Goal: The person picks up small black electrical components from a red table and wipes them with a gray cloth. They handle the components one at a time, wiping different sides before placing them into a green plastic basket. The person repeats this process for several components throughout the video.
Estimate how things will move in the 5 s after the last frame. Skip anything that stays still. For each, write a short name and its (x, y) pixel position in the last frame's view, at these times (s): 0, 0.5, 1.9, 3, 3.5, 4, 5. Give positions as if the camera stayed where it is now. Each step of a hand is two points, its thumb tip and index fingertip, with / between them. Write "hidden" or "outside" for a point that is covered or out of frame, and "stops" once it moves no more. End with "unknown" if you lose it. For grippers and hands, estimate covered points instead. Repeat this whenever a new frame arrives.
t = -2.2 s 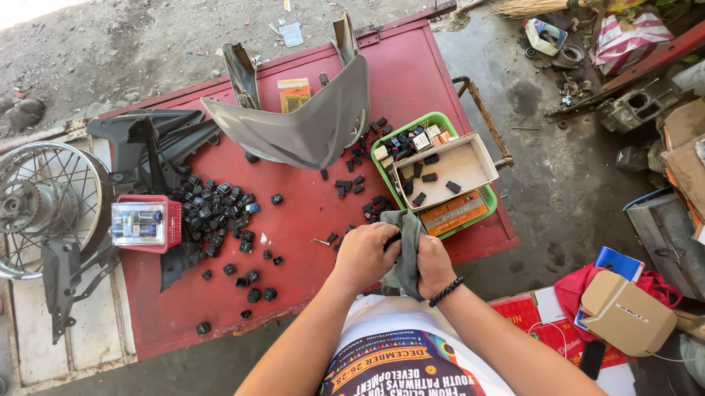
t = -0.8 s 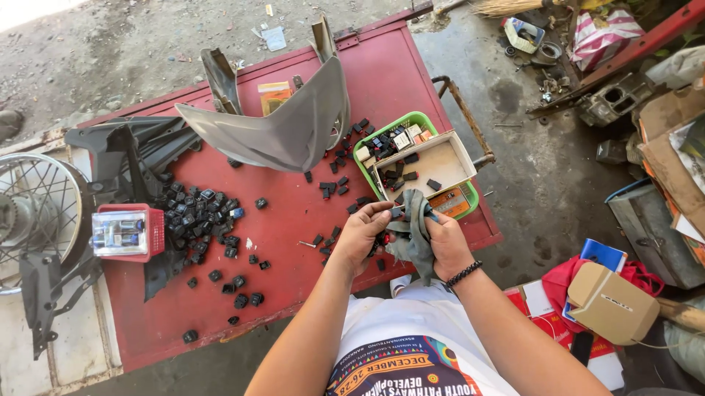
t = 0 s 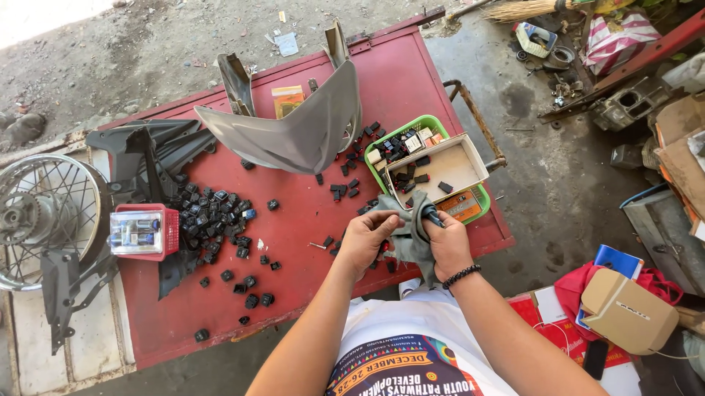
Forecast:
small black switch with red tip: (401, 215) (405, 213) (451, 172) stops
small black switch with red tip: hidden hidden (400, 221) (396, 201) (396, 224) (396, 228) (400, 215)
left hand: (395, 216)/(397, 213) (400, 204)/(404, 207) (399, 208)/(402, 200) (405, 202)/(403, 208) (406, 223)/(402, 225) (406, 227)/(403, 225) (401, 223)/(403, 219)
right hand: (423, 220)/(423, 218) (441, 221)/(437, 222) (429, 213)/(422, 212) (414, 218)/(412, 209) (418, 213)/(417, 225) (417, 215)/(413, 225) (414, 211)/(411, 210)

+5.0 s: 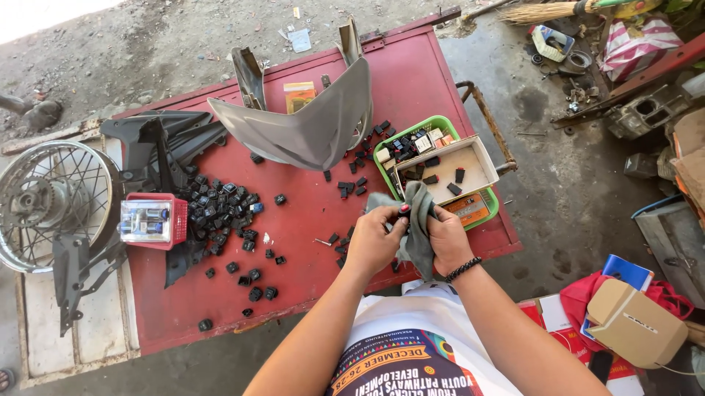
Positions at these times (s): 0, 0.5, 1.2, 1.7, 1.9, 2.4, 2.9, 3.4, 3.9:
gray cloth: (415, 228) (427, 249) (424, 232) (392, 221) (397, 224) (419, 242) (422, 231) (414, 228) (438, 228)
small black switch with red tip: (402, 212) (408, 173) hidden hidden hidden hidden hidden hidden hidden
small black switch with red tip: hidden hidden (396, 222) (395, 221) (394, 221) (393, 220) (390, 220) (394, 224) (410, 210)
left hand: (402, 220)/(404, 217) (409, 186)/(395, 189) (390, 218)/(397, 200) (380, 218)/(386, 195) (384, 219)/(392, 197) (407, 214)/(408, 230) (386, 211)/(401, 211) (411, 226)/(410, 230) (412, 219)/(408, 228)
right hand: (416, 210)/(414, 209) (442, 222)/(434, 222) (434, 211)/(427, 213) (389, 241)/(391, 226) (393, 239)/(396, 227) (414, 221)/(410, 218) (433, 202)/(429, 216) (416, 216)/(413, 218) (457, 203)/(451, 213)

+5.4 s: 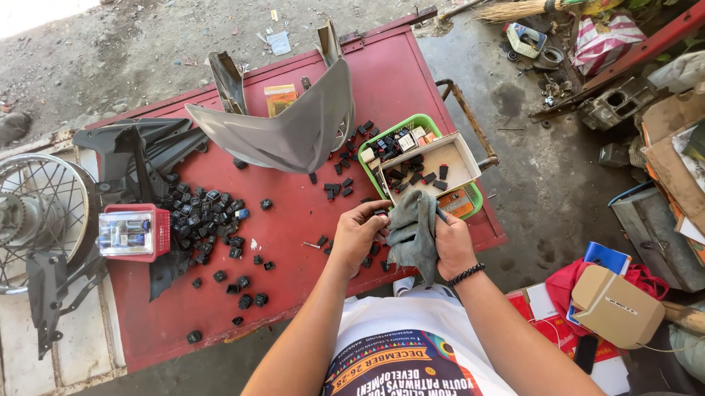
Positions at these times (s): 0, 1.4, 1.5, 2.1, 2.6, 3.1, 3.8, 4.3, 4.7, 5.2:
gray cloth: (414, 233) (421, 240) (423, 241) (411, 243) (367, 245) (356, 236) (368, 211) (356, 221) (361, 224) (356, 209)
small black switch with red tip: (381, 213) (397, 214) (398, 201) hidden hidden hidden hidden hidden hidden hidden
handful of small black switches: (328, 245) (328, 245) (328, 245) (328, 245) (328, 245) (328, 245) (331, 246) (329, 239) (331, 236) (337, 229)
left hand: (382, 219)/(387, 204) (401, 215)/(398, 231) (402, 207)/(402, 221) (392, 220)/(388, 213) (350, 235)/(347, 231) (339, 240)/(332, 234) (348, 261)/(334, 235) (360, 256)/(333, 227) (348, 255)/(325, 240) (354, 244)/(322, 230)
right hand: (427, 205)/(423, 216) (435, 216)/(428, 217) (436, 219)/(430, 219) (413, 219)/(409, 220) (368, 223)/(363, 226) (365, 220)/(358, 224) (387, 212)/(386, 205) (365, 229)/(364, 223) (372, 235)/(365, 228) (368, 217)/(362, 213)

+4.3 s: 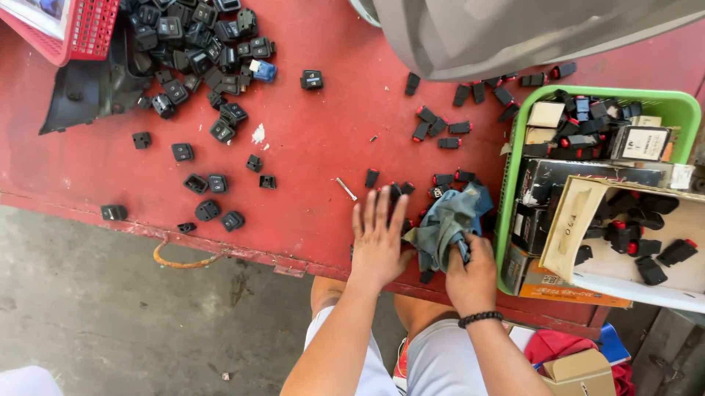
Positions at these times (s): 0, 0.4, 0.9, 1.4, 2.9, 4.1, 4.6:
gray cloth: (449, 224) (444, 220) (459, 201) (454, 207) (495, 254) outside outside
handful of small black switches: (384, 209) (391, 209) (409, 210) (411, 192) (441, 227) outside outside
left hand: (408, 256)/(403, 197) (394, 246)/(379, 209) (416, 241)/(385, 192) (423, 221)/(426, 178) (449, 244)/(453, 220) outside outside
right hand: (457, 250)/(461, 239) (449, 249)/(447, 231) (469, 228)/(464, 215) (463, 224)/(456, 215) (502, 272)/(506, 243) outside outside

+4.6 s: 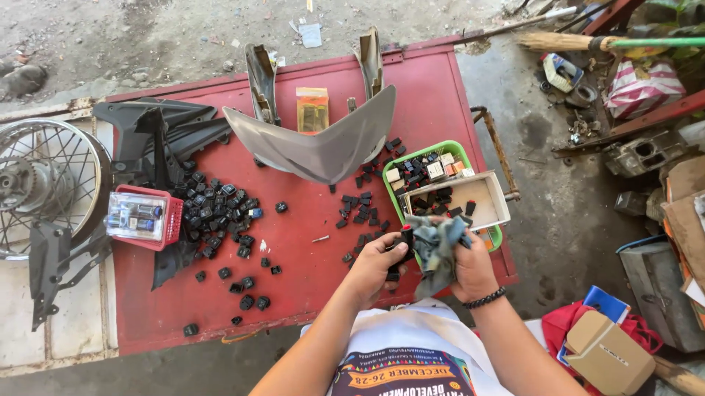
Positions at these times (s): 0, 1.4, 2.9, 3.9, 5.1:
gray cloth: (436, 251) (437, 273) (437, 278) (436, 286) (447, 281)
handful of small black switches: (399, 246) (409, 254) (408, 265) stops
left hand: (404, 244)/(411, 237) (413, 258)/(412, 250) (413, 257)/(421, 242) (419, 268)/(419, 259) (419, 272)/(421, 271)
right hand: (440, 230)/(435, 220) (432, 246)/(432, 243) (423, 253)/(424, 248) (433, 248)/(432, 259) (430, 259)/(428, 267)

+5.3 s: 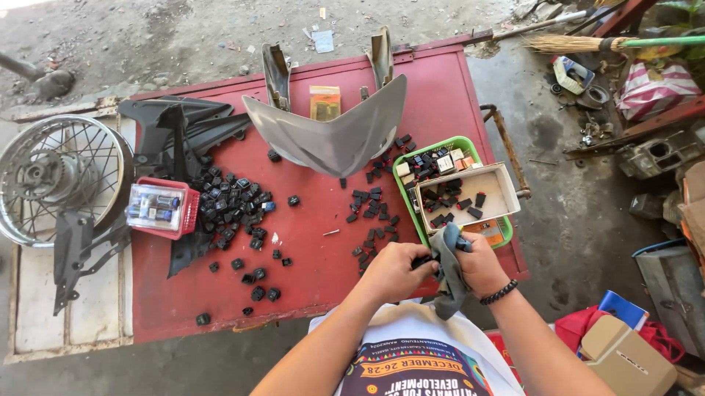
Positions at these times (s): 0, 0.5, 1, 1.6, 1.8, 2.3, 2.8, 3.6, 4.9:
gray cloth: (448, 266) (450, 269) (469, 251) (433, 267) (442, 261) (445, 268) (453, 265) (444, 255) (448, 268)
handful of small black switches: (422, 261) (415, 253) (413, 250) (406, 252) (399, 252) (412, 255) (405, 251) (414, 252) (403, 248)
left hand: (433, 268)/(433, 268) (426, 256)/(422, 254) (414, 234)/(426, 233) (407, 238)/(420, 233) (396, 237)/(406, 236) (426, 257)/(428, 256) (420, 250)/(423, 254) (427, 253)/(429, 250) (423, 245)/(427, 251)
right hand: (440, 249)/(441, 251) (441, 245)/(447, 253) (471, 222)/(466, 229) (430, 259)/(423, 253) (441, 254)/(425, 242) (439, 245)/(433, 251) (433, 239)/(436, 250) (451, 224)/(444, 237) (434, 246)/(430, 233)

